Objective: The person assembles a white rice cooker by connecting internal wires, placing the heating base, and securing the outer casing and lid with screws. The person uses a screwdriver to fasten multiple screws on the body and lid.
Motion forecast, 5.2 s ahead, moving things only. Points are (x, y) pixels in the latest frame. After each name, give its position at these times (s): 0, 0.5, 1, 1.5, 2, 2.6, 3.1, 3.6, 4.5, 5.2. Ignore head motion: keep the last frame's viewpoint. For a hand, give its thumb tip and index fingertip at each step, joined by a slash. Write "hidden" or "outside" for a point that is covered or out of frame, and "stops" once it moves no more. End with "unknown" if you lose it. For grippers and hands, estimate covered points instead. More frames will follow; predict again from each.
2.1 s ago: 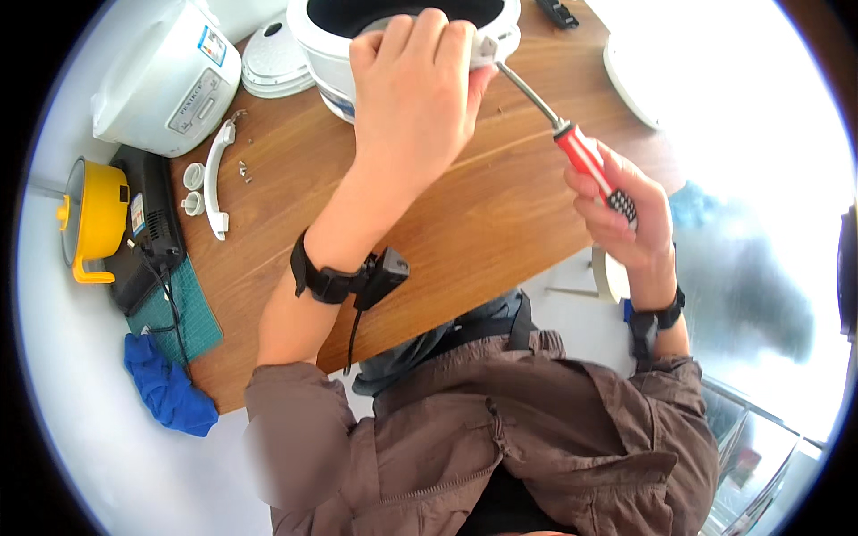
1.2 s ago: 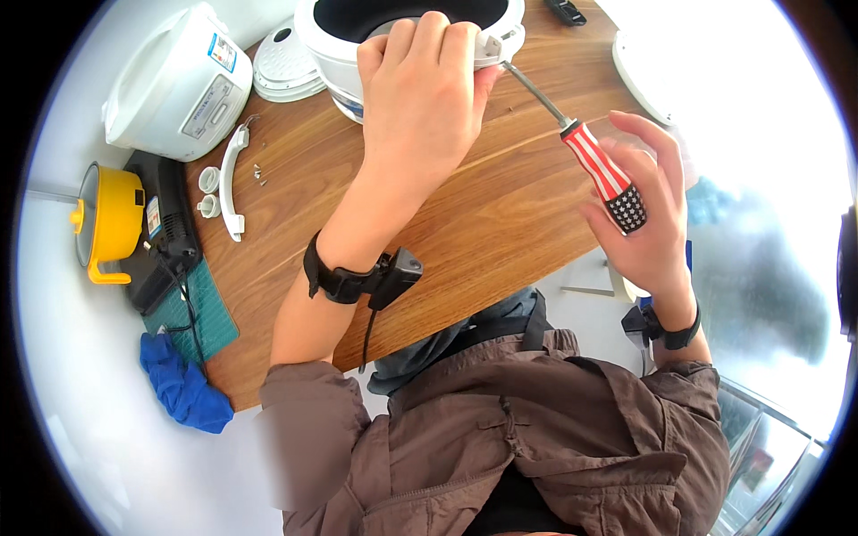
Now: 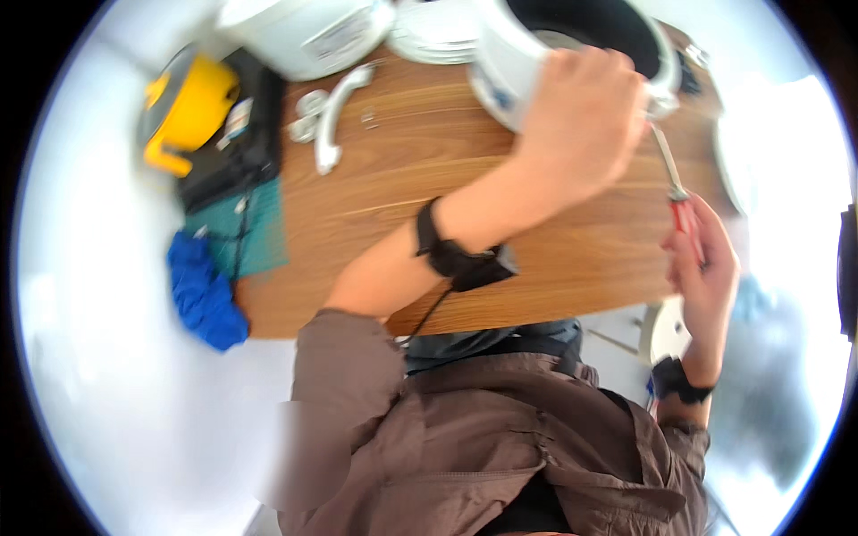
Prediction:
red, white and black screwdriver: (681, 209) (682, 202) (660, 219) (562, 199) (545, 189) stops
open white rice cooker body: (563, 60) (553, 45) (560, 41) (558, 52) (548, 64) stops
white curved lid handle: (331, 114) (331, 114) (331, 114) (331, 114) (331, 114) (331, 114) (335, 100) (334, 100) (311, 76) (340, 86)
white round outer lid: (733, 161) (733, 161) (733, 161) (733, 161) (733, 161) (733, 161) (733, 161) (733, 161) (733, 161) (741, 131)
left hand: (637, 124)/(637, 95) (633, 117)/(622, 96) (629, 120)/(625, 88) (561, 139)/(580, 98) (456, 95)/(455, 59) (312, 113)/(307, 107) (328, 119)/(310, 117) (330, 127)/(313, 136) (310, 110)/(299, 116) (330, 96)/(366, 96)
right hand: (683, 227)/(684, 192) (705, 210)/(671, 186) (659, 243)/(654, 209) (574, 218)/(566, 192) (566, 213)/(564, 186) (582, 210)/(588, 179) (623, 174)/(616, 171) (624, 158)/(609, 160) (680, 147)/(687, 134) (733, 159)/(741, 164)

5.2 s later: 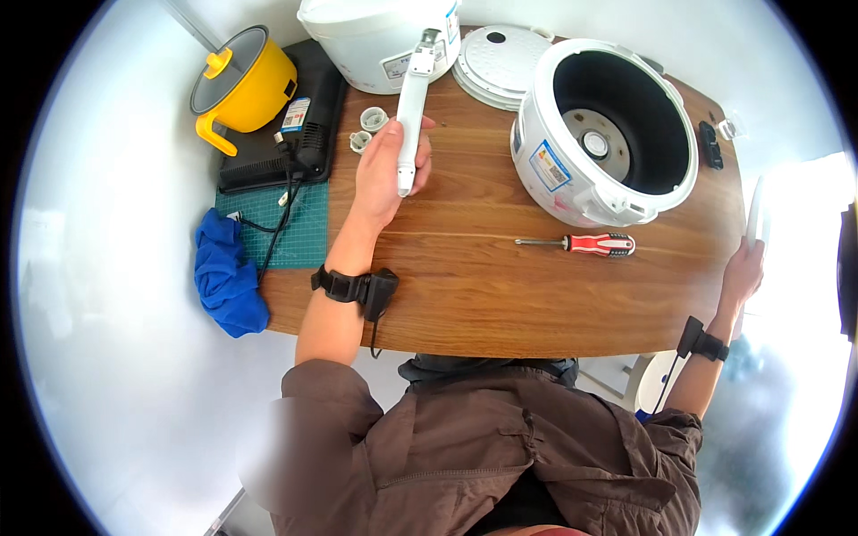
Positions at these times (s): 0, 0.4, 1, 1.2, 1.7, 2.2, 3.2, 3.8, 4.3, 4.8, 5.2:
open white rice cooker body: (603, 134) (609, 137) (662, 131) (657, 158) (707, 118) stops
white curved lid handle: (412, 114) (478, 119) (557, 87) (571, 76) (437, 27) (466, 3) (454, 8) (442, 10) outside (531, 84) (541, 93)
white round outer lid: (757, 214) (796, 205) (803, 181) (734, 106) (575, 14) (557, 15) (562, 28) (568, 50) (564, 57) (568, 69) (571, 80)
left hand: (401, 123)/(433, 129) (531, 154)/(506, 143) (611, 123)/(577, 111) (612, 107)/(584, 100) (415, 40)/(457, 33) (473, 33)/(476, 18) (457, 19)/(461, 11) (458, 38)/(457, 24) (375, 41)/(403, 7) (521, 101)/(569, 75) (530, 115)/(576, 108)
right hand: (745, 239)/(751, 244) (776, 251)/(781, 257) (807, 288)/(814, 255) (789, 200)/(783, 167) (643, 85)/(638, 82) (639, 78)/(620, 63) (653, 69)/(630, 57) (681, 64)/(652, 50) (693, 69)/(664, 45) (685, 64)/(656, 44) (674, 60)/(644, 47)

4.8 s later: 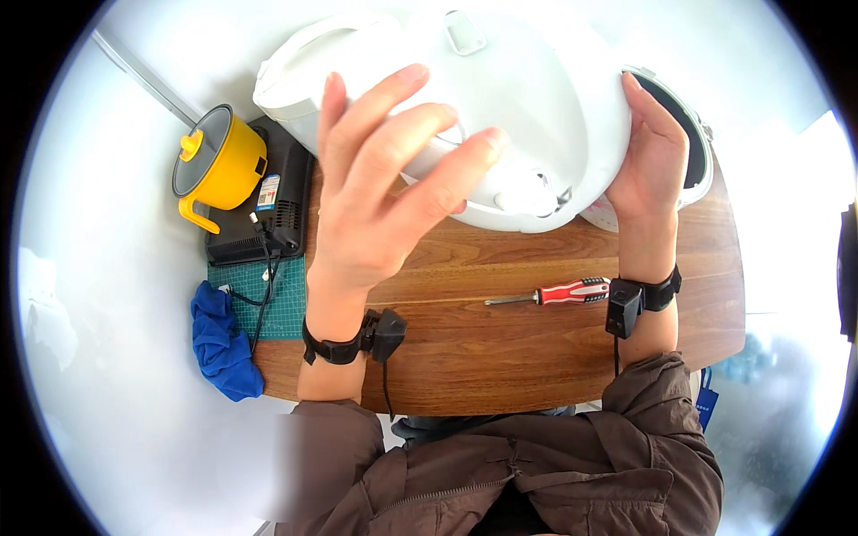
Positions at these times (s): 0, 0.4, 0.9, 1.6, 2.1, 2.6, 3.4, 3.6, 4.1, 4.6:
white curved lid handle: (449, 158) (469, 160) (485, 168) (485, 164) (495, 152) (510, 113) hidden hidden hidden hidden
white round outer lid: (509, 118) (513, 129) (505, 143) (513, 136) (502, 132) (517, 123) (442, 108) (435, 112) (426, 125) (435, 123)
left hand: (448, 174)/(487, 140) (464, 185)/(507, 169) (480, 194)/(526, 178) (474, 199)/(521, 185) (478, 191)/(540, 156) (502, 203)/(542, 124) (338, 141)/(354, 97) (323, 136)/(342, 96) (290, 130)/(332, 89) (343, 119)/(371, 78)
right hand: (635, 81)/(601, 66) (621, 80)/(587, 73) (611, 84)/(575, 81) (618, 82)/(584, 77) (624, 83)/(587, 75) (652, 83)/(619, 65) (540, 113)/(550, 42) (551, 113)/(579, 45) (509, 146)/(504, 116) (493, 127)/(487, 108)

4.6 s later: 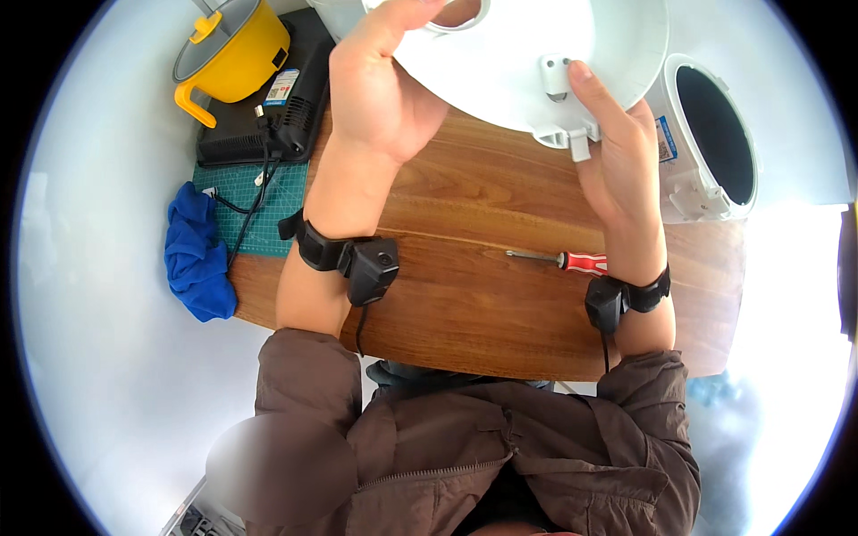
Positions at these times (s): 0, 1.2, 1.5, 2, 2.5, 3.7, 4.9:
red, white and black screwdriver: (572, 261) (572, 261) (572, 261) (572, 261) (572, 261) (572, 261) (662, 252)
white curved lid handle: hidden outside (405, 3) hidden hidden hidden hidden
white round outer lid: (523, 40) outside (483, 5) (516, 121) (516, 147) (515, 151) (516, 142)
left hand: outside outside outside (448, 102)/(482, 90) (463, 126)/(492, 121) (463, 130)/(488, 122) (465, 120)/(490, 117)
right hand: (582, 68)/(571, 49) (434, 152)/(437, 151) (465, 182)/(467, 177) (600, 196)/(602, 190) (541, 197)/(540, 191) (533, 199)/(536, 190) (705, 271)/(746, 216)

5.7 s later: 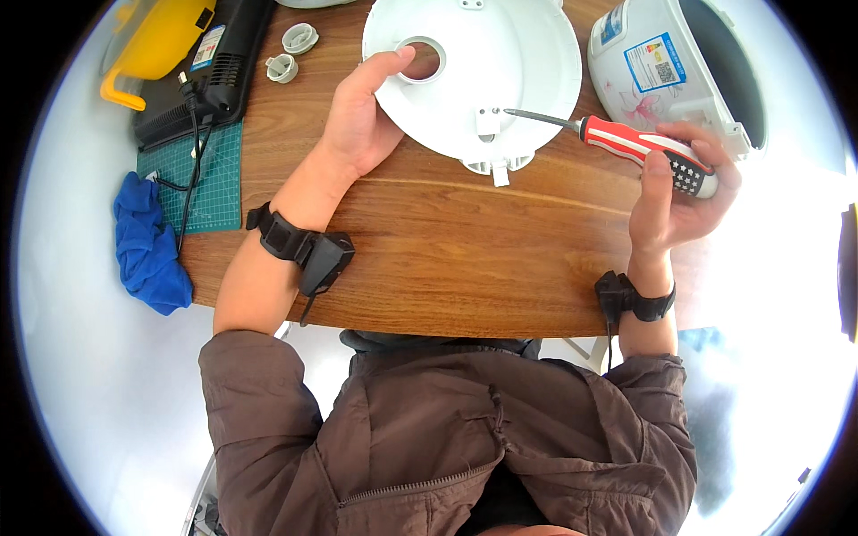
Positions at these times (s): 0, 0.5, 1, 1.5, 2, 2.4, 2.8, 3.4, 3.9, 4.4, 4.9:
red, white and black screwdriver: (610, 135) (600, 136) (571, 156) (578, 164) (575, 168) (566, 164) (587, 162) (590, 153) (581, 148) stops
left hand: (406, 46)/(436, 35) (411, 46)/(441, 33) (426, 59)/(455, 44) (434, 54)/(466, 40) (438, 57)/(468, 43) (439, 57)/(469, 41) (440, 58)/(467, 37) (443, 60)/(469, 39) (441, 60)/(467, 39) stops
right hand: (648, 150)/(698, 143) (632, 147)/(687, 135) (568, 194)/(632, 157) (609, 213)/(639, 167) (606, 225)/(639, 183) (609, 214)/(635, 160) (624, 207)/(659, 169) (643, 183)/(671, 150) (643, 171)/(656, 144) (617, 176)/(621, 150) (622, 188)/(607, 150)

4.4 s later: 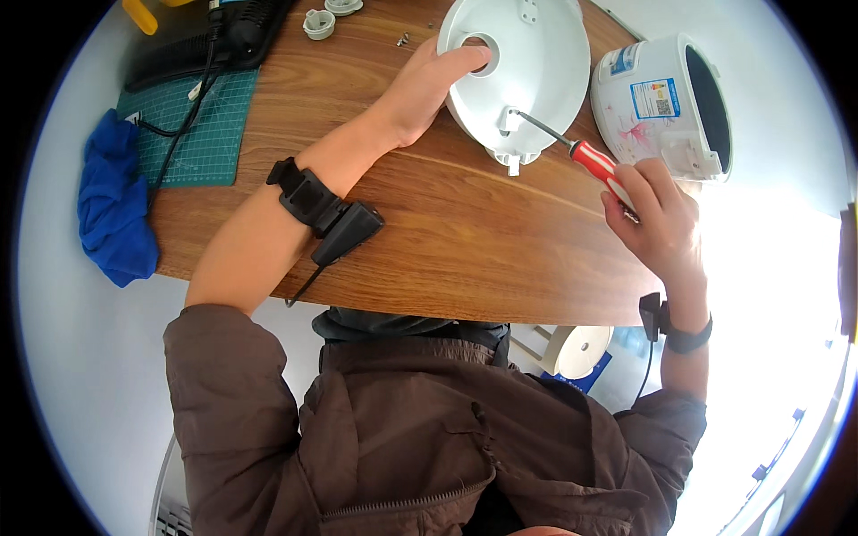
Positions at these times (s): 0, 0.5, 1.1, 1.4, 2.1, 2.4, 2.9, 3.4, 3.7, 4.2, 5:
red, white and black screwdriver: (590, 158) (589, 155) (598, 140) (599, 142) (595, 136) (584, 146) (595, 141) (587, 151) (588, 155) (593, 144) (580, 166)
left hand: (489, 52)/(505, 48) (489, 53)/(505, 49) (490, 60)/(508, 56) (489, 55)/(509, 53) (489, 60)/(502, 58) (488, 62)/(503, 56) (495, 65)/(504, 58) (494, 69)/(509, 60) (494, 55)/(504, 44) (477, 29)/(453, 33) (417, 24)/(416, 17)
right hand: (617, 181)/(625, 160) (618, 191)/(614, 159) (617, 162)/(626, 154) (624, 158)/(631, 127) (618, 154)/(625, 126) (608, 188)/(610, 164) (617, 158)/(624, 138) (602, 177)/(606, 160) (596, 188)/(598, 157) (600, 181)/(600, 143) (573, 201)/(588, 165)

